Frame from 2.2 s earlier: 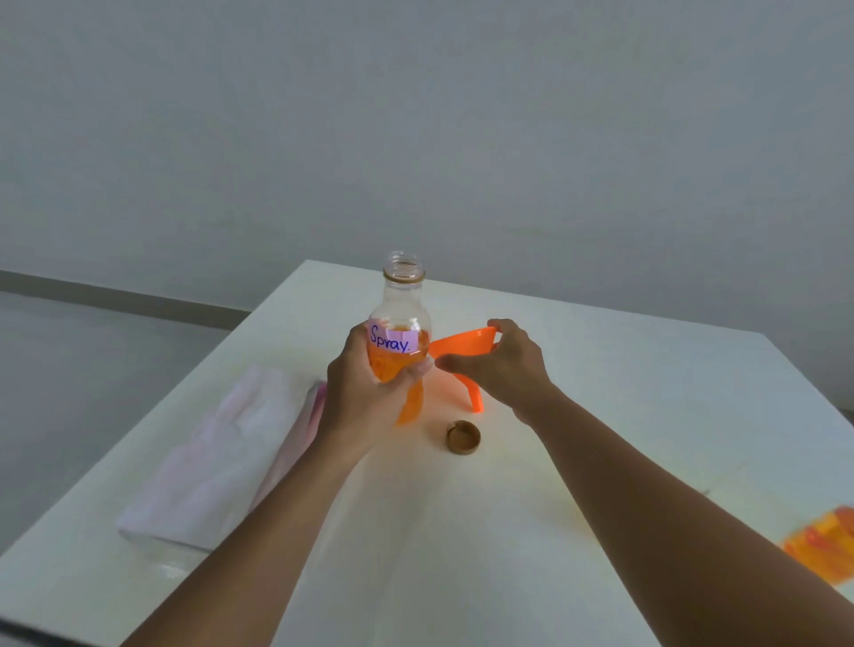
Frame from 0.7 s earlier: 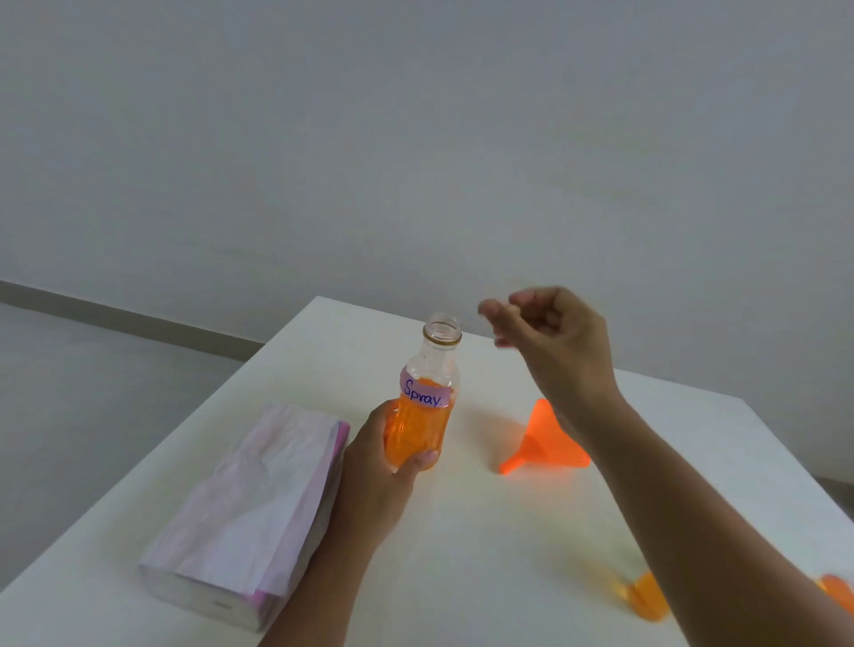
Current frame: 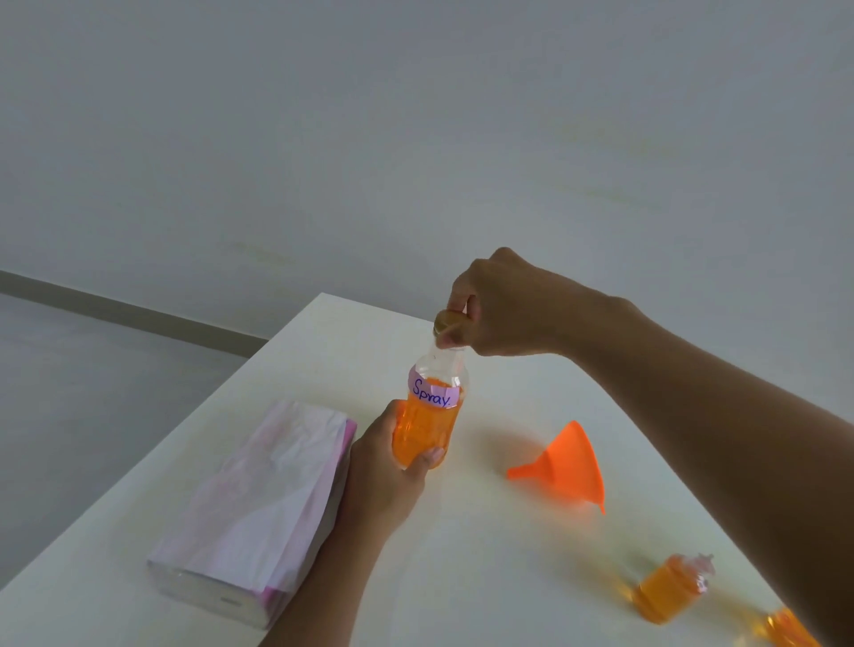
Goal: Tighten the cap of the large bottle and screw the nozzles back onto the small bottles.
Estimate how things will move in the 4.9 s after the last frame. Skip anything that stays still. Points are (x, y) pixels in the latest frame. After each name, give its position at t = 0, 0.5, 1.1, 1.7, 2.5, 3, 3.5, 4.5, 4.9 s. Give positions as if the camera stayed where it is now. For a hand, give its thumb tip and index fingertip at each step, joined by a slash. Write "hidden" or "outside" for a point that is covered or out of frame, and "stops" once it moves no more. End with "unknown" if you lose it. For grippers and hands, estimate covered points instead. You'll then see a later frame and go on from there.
orange funnel: (566, 468) (566, 468) (566, 468) (577, 489) (514, 434) (527, 436) stops
shorter small clear bottle: (671, 588) (671, 588) (671, 588) (671, 588) (671, 588) (671, 588) (671, 588) (585, 529) (607, 552)
pink spray nozzle with tube: hidden hidden hidden hidden hidden hidden (700, 566) (755, 543) (685, 540)
small clear nozzle cap: hidden hidden hidden hidden hidden hidden hidden (786, 552) (711, 535)
left hand: (446, 442)/(408, 404) (446, 440)/(413, 411) (445, 442)/(402, 403) (451, 445)/(417, 413) (448, 451)/(404, 412) (564, 573)/(552, 539) (707, 627)/(670, 548) (605, 559)/(594, 513) (626, 577)/(617, 528)
right hand: (437, 335)/(456, 322) (446, 327)/(464, 337) (433, 292)/(476, 323) (574, 450)/(610, 453) (542, 401)/(520, 388) (793, 564)/(752, 529) (701, 579)/(710, 554) (754, 550)/(760, 531) (692, 547)/(683, 509)

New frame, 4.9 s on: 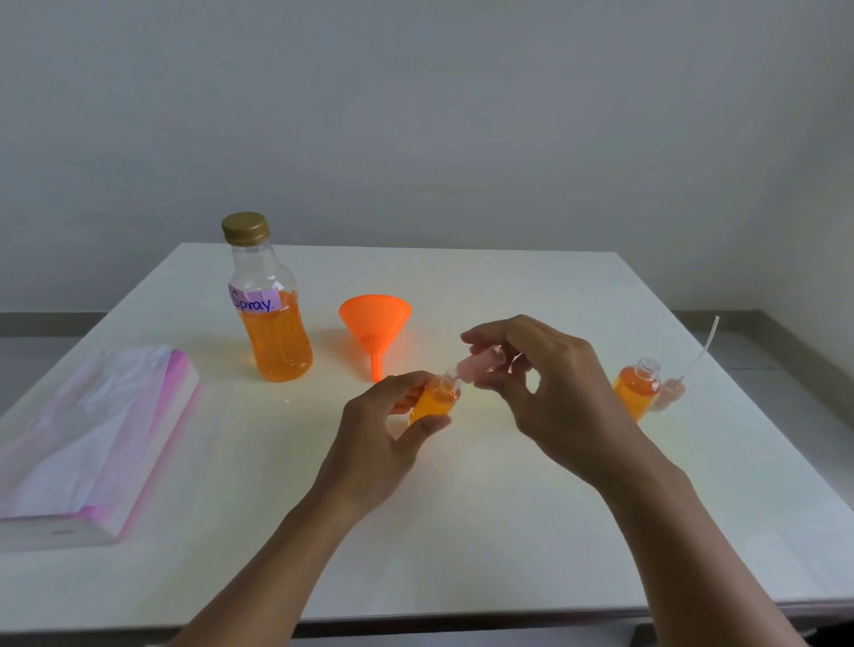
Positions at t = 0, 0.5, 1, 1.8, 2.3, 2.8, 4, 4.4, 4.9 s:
shorter small clear bottle: (435, 400) (448, 412) (453, 416) (454, 418) (462, 426) (448, 405) stops
taller small clear bottle: (635, 390) (635, 390) (635, 390) (635, 390) (635, 390) (635, 390) (635, 390) (615, 406) (521, 459)
pink spray nozzle with tube: (474, 367) (472, 377) (473, 378) (470, 374) (479, 377) (465, 372) (452, 382) stops
pale pink spray nozzle with long tube: (671, 391) (671, 391) (671, 391) (671, 391) (671, 391) (671, 391) (671, 391) (683, 382) (692, 403)
small clear nozzle cap: (660, 403) (660, 403) (660, 403) (660, 403) (660, 403) (660, 403) (660, 403) (680, 402) (721, 401)
small clear nozzle cap: (494, 356) (480, 364) (482, 358) (479, 352) (486, 357) (473, 352) (455, 366) stops
left hand: (447, 414)/(437, 377) (458, 424)/(454, 386) (461, 422)/(455, 388) (469, 419)/(462, 389) (473, 427)/(473, 398) (472, 419)/(464, 386) (633, 441)/(600, 390) (634, 416)/(611, 381) (542, 483)/(529, 426)
right hand: (482, 372)/(467, 342) (455, 379)/(471, 374) (467, 391)/(480, 328) (464, 380)/(463, 346) (475, 378)/(465, 338) (459, 367)/(457, 349) (690, 410)/(706, 398) (673, 382)/(681, 385) (702, 399)/(675, 402)

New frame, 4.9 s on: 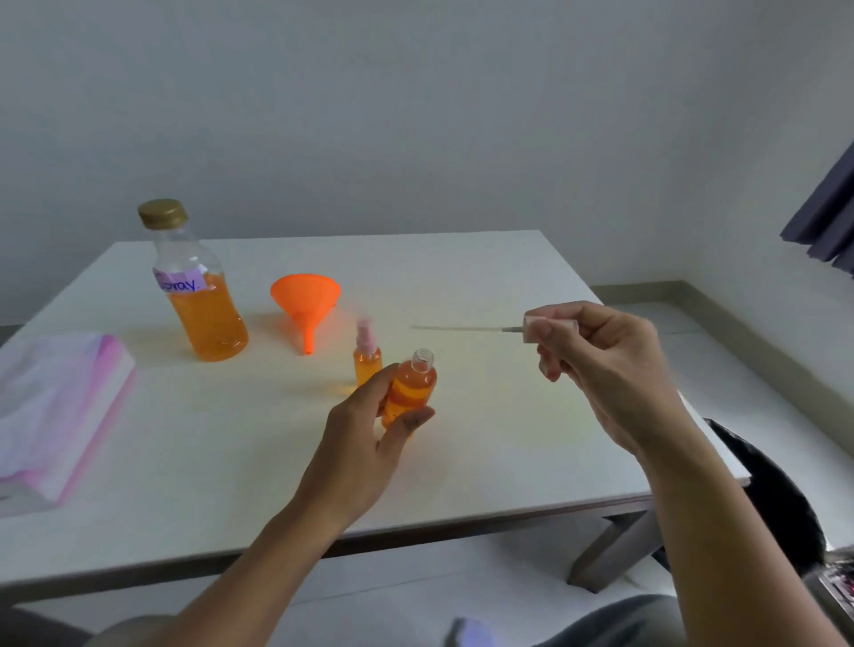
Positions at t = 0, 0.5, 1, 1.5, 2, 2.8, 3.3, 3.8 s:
taller small clear bottle: (408, 390) (383, 398) (412, 410) (420, 395) (420, 390) (435, 396) (418, 379) (432, 405)
pale pink spray nozzle with long tube: (538, 330) (512, 330) (446, 370) (457, 354) (457, 350) (462, 347) (447, 329) (450, 355)
small clear nozzle cap: (566, 328) (541, 320) (468, 357) (474, 341) (473, 338) (473, 331) (460, 313) (460, 336)
left hand: (430, 410)/(421, 366) (404, 416)/(390, 368) (433, 426)/(423, 376) (439, 407)/(431, 367) (433, 393)/(431, 362) (439, 404)/(450, 388) (440, 398)/(431, 357) (458, 419)/(433, 362)
right hand: (538, 323)/(528, 331) (507, 331)/(504, 331) (449, 374)/(440, 370) (441, 351)/(456, 347) (456, 359)/(451, 308) (463, 348)/(452, 308) (445, 331)/(447, 301) (440, 339)/(442, 338)

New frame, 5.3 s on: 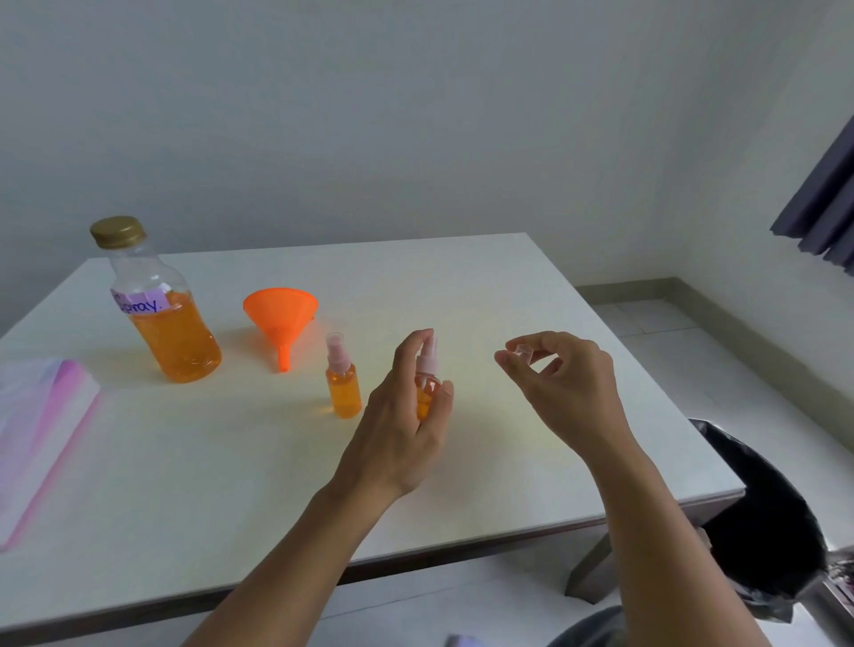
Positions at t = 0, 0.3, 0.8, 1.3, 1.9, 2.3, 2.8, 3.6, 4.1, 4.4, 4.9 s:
shorter small clear bottle: (344, 391) (344, 391) (344, 391) (344, 391) (344, 391) (344, 391) (344, 391) (351, 406) (369, 402) (364, 404) (352, 396)
taller small clear bottle: (426, 398) (435, 392) (424, 393) (413, 395) (320, 441) (146, 384) (136, 384) (148, 392) stops
pink spray nozzle with tube: (338, 359) (338, 359) (338, 359) (338, 359) (338, 359) (338, 359) (338, 359) (364, 368) (390, 383) (389, 382) (361, 360)
pale pink spray nozzle with long tube: (427, 359) (438, 355) (434, 342) (430, 358) (330, 410) (132, 353) (117, 347) stops
small clear nozzle cap: (523, 352) (526, 351) (527, 342) (454, 331) (339, 393) (122, 335) (106, 332) stops
small clear nozzle cap: (335, 343) (335, 343) (335, 343) (335, 343) (335, 343) (335, 343) (335, 343) (368, 351) (392, 361) (408, 367) (464, 350)
left hand: (448, 380)/(435, 330) (460, 367)/(446, 324) (450, 348)/(434, 315) (458, 387)/(423, 367) (354, 434)/(331, 410) (165, 376)/(138, 366) (159, 370)/(115, 351) (375, 426)/(338, 347) (393, 414)/(370, 360) (384, 415)/(367, 364) (367, 383)/(366, 325)
right hand: (505, 350)/(512, 351) (508, 346)/(513, 343) (508, 339)/(511, 330) (451, 343)/(449, 317) (354, 386)/(328, 369) (364, 342)/(354, 320) (308, 356)/(327, 339) (355, 359)/(363, 353) (401, 367)/(391, 382) (408, 357)/(398, 365) (450, 352)/(453, 356)

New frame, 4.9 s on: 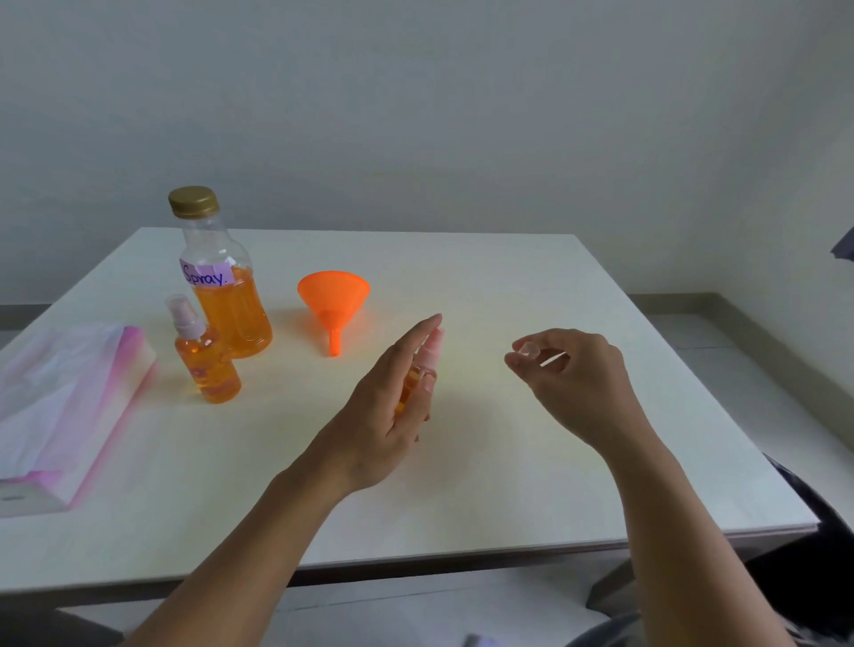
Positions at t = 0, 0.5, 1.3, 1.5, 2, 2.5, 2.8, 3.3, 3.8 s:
shorter small clear bottle: (411, 388) (418, 392) (417, 391) (424, 390) (436, 374) (447, 359) (431, 377) (391, 396) (346, 417)
pink spray nozzle with tube: (428, 352) (436, 357) (433, 363) (440, 358) (466, 344) (462, 336) (453, 346) (412, 373) (365, 388)
small clear nozzle cap: (530, 351) (539, 347) (545, 344) (549, 341) (561, 332) (559, 328) (496, 314) (427, 359) (377, 369)
left hand: (436, 376)/(439, 317) (446, 375)/(443, 334) (450, 369)/(452, 350) (448, 366)/(455, 343) (487, 347)/(478, 335) (480, 339)/(467, 319) (467, 363)/(446, 376) (433, 378)/(414, 397) (391, 409)/(375, 393)
right hand: (515, 352)/(518, 356) (523, 347)/(527, 350) (532, 342)/(536, 344) (535, 339)/(539, 338) (548, 330)/(552, 330) (547, 329)/(551, 319) (495, 323)/(500, 302) (427, 363)/(419, 344) (400, 376)/(384, 357)

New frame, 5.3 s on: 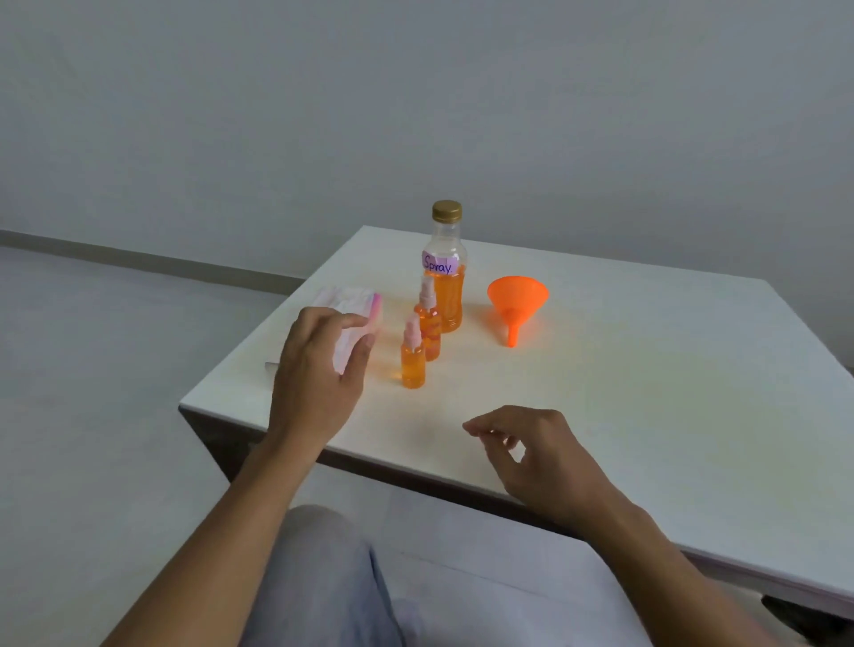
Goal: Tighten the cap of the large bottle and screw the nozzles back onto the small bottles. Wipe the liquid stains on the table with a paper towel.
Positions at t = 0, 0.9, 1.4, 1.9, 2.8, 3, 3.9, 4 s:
white paper towel: (344, 313) (337, 318) (389, 308) (578, 420) (605, 408) (564, 393) (623, 359) (536, 351)
left hand: (372, 336)/(361, 320) (317, 329)/(322, 335) (373, 294)/(377, 297) (554, 363)/(561, 363) (521, 395)/(519, 367) (514, 391)/(510, 359) stops
right hand: (486, 437)/(464, 429) (423, 449)/(410, 426) (455, 397)/(464, 343) (602, 395)/(598, 400) (572, 438)/(588, 386) (547, 425)/(549, 381) (605, 376)/(612, 351) (544, 371)/(550, 342)

